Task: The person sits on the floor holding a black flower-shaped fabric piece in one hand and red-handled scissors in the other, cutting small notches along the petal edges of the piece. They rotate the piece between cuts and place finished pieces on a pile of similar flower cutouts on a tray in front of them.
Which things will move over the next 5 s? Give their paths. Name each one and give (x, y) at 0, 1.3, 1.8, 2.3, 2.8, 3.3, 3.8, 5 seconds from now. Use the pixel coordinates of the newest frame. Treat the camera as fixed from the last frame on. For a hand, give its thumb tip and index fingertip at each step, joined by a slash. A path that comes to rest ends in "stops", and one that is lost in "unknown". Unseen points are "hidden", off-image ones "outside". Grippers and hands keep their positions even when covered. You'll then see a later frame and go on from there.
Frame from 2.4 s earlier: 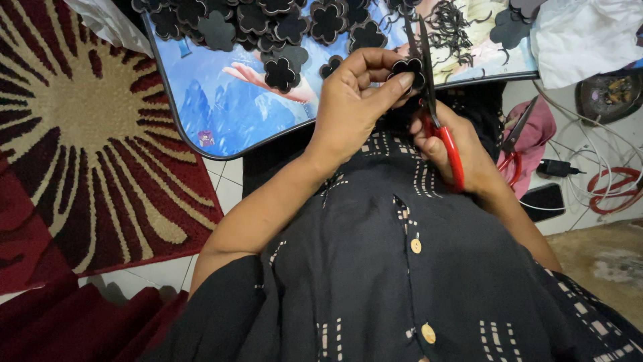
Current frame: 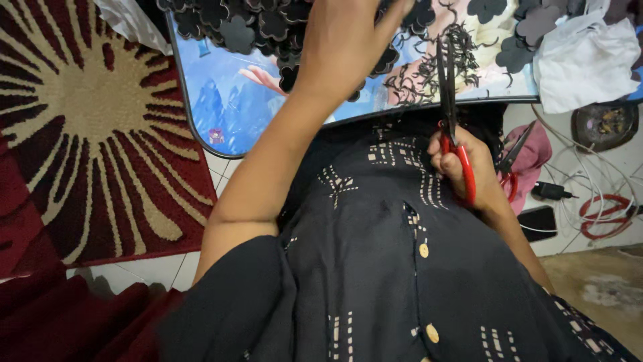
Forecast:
red-handled scissors: (451, 136) (447, 127) (438, 130) stops
black fabric flower piece: hidden (396, 63) (412, 87) (415, 91) (417, 91) (412, 91) (410, 88) (408, 80)
left hand: (397, 22)/(387, 4) (397, 68)/(386, 24) (412, 92)/(410, 69) (416, 94)/(414, 70) (417, 95)/(416, 71) (414, 95)/(413, 69) (408, 91)/(407, 65) (408, 84)/(402, 56)
right hand: (446, 159)/(434, 152) (441, 157)/(421, 136) (430, 162)/(416, 136) (435, 164)/(418, 140) (437, 164)/(423, 143) (437, 165)/(427, 149) (435, 166)/(428, 154) (434, 164)/(432, 156)

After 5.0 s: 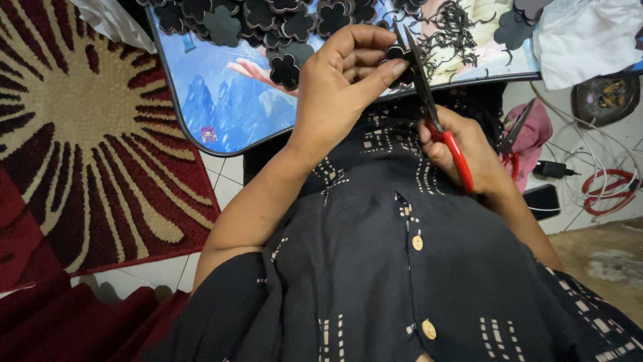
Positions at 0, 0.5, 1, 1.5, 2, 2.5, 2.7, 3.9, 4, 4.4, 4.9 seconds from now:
red-handled scissors: (433, 118) (433, 117) (437, 117) (440, 116) (439, 116) (438, 116) (438, 116) (438, 115) (438, 115) (437, 116) (445, 114)
black fabric flower piece: (398, 63) (398, 65) (406, 72) (416, 81) (414, 81) (413, 83) (413, 83) (400, 71) (399, 70) (391, 65) (398, 62)
left hand: (398, 68)/(391, 39) (398, 69)/(388, 40) (405, 75)/(407, 52) (415, 85)/(416, 63) (412, 84)/(414, 63) (412, 87)/(411, 65) (412, 87)/(411, 65) (402, 74)/(403, 53) (402, 72)/(401, 49) (396, 66)/(389, 31) (400, 67)/(398, 30)
right hand: (429, 149)/(428, 142) (430, 149)/(427, 142) (437, 149)/(417, 129) (438, 146)/(421, 129) (435, 147)/(424, 131) (437, 148)/(425, 132) (436, 148)/(426, 134) (434, 146)/(433, 140) (433, 146)/(434, 141) (432, 147)/(438, 146) (444, 146)/(420, 123)

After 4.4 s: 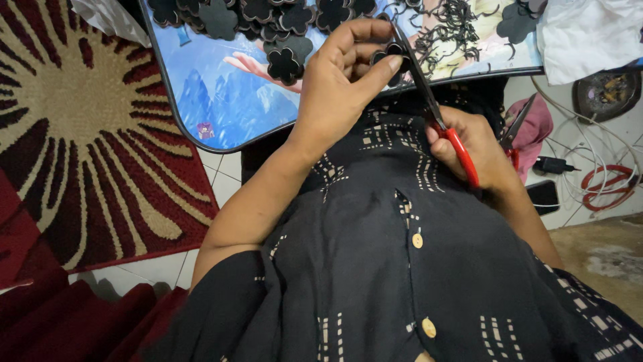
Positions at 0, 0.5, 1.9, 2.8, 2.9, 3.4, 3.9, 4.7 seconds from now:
black fabric flower piece: (391, 62) (398, 59) (413, 66) (406, 62) stops
left hand: (396, 63)/(389, 28) (400, 64)/(398, 27) (411, 68)/(404, 49) (407, 66)/(404, 44) (407, 66)/(407, 44) (407, 71)/(401, 38) stops
right hand: (432, 144)/(438, 144) (444, 144)/(420, 120) (430, 135)/(426, 126) (436, 139)/(419, 118) (434, 142)/(418, 118) (435, 146)/(420, 127) (435, 147)/(423, 131) (436, 148)/(421, 121)

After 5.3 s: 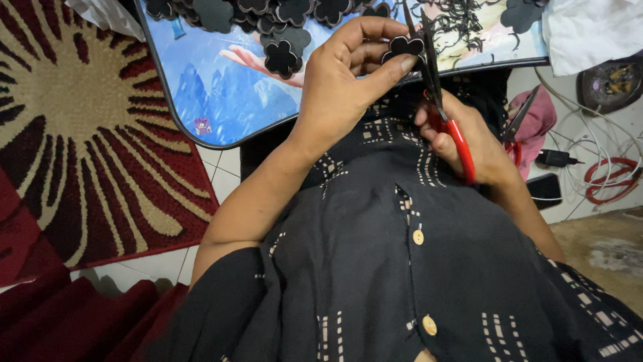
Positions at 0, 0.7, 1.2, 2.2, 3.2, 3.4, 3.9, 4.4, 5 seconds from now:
black fabric flower piece: (404, 54) (401, 53) (400, 48) (402, 41) (418, 62) (420, 61) (415, 62) (405, 61) (398, 58)
left hand: (409, 63)/(404, 32) (405, 64)/(399, 31) (402, 57)/(394, 27) (395, 46)/(388, 28) (415, 66)/(411, 44) (416, 68)/(418, 42) (412, 68)/(415, 42) (405, 65)/(408, 40) (400, 61)/(402, 40)
right hand: (438, 142)/(422, 120) (435, 140)/(428, 128) (432, 139)/(434, 131) (439, 135)/(421, 114) (432, 129)/(419, 111) (435, 131)/(421, 112) (433, 132)/(423, 116) (433, 132)/(425, 122) (437, 135)/(434, 127)

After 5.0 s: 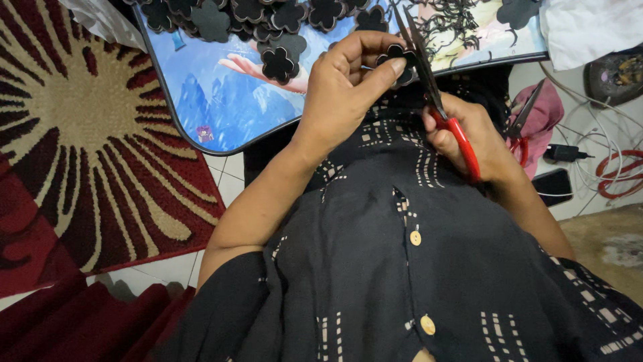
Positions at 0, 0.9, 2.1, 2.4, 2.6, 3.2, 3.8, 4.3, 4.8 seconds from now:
red-handled scissors: (439, 106) (439, 101) (438, 108) (440, 107) (454, 98) (438, 104) (439, 105) (440, 106) (450, 97)
left hand: (398, 66)/(400, 45) (409, 65)/(402, 33) (396, 59)/(386, 31) (396, 61)/(386, 25) (398, 61)/(387, 17) (401, 63)/(404, 40) (402, 67)/(401, 35) (399, 69)/(399, 41) (396, 58)/(387, 19)
right hand: (436, 139)/(434, 130) (437, 136)/(424, 116) (433, 139)/(437, 134) (441, 136)/(426, 126) (456, 127)/(424, 109) (433, 135)/(419, 116) (433, 136)/(429, 127) (437, 137)/(436, 133) (452, 129)/(427, 115)

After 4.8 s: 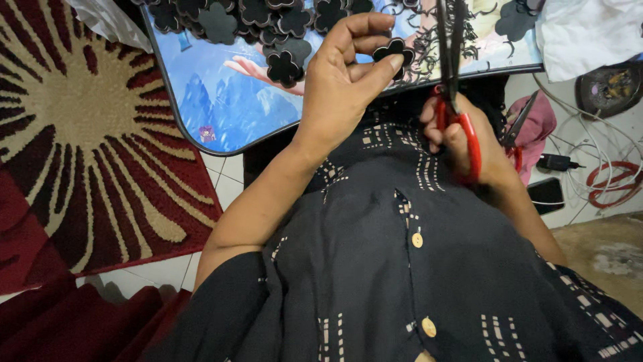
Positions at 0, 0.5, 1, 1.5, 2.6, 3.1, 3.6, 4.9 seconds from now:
red-handled scissors: (450, 101) (436, 105) (435, 100) (462, 101) (495, 95) (501, 85) (453, 106) (453, 120)
black fabric flower piece: (393, 57) (397, 58) (392, 31) (402, 17) (346, 17) (349, 20) (420, 36) (428, 54)
left hand: (397, 62)/(388, 24) (397, 61)/(390, 35) (373, 42)/(376, 1) (375, 24)/outside (336, 18)/outside (352, 30)/outside (420, 44)/(418, 5) (426, 63)/(423, 32)
right hand: (452, 132)/(428, 118) (431, 138)/(418, 119) (421, 125)/(414, 113) (445, 126)/(436, 107) (484, 124)/(513, 125) (477, 110)/(479, 101) (452, 142)/(421, 111) (456, 151)/(427, 134)

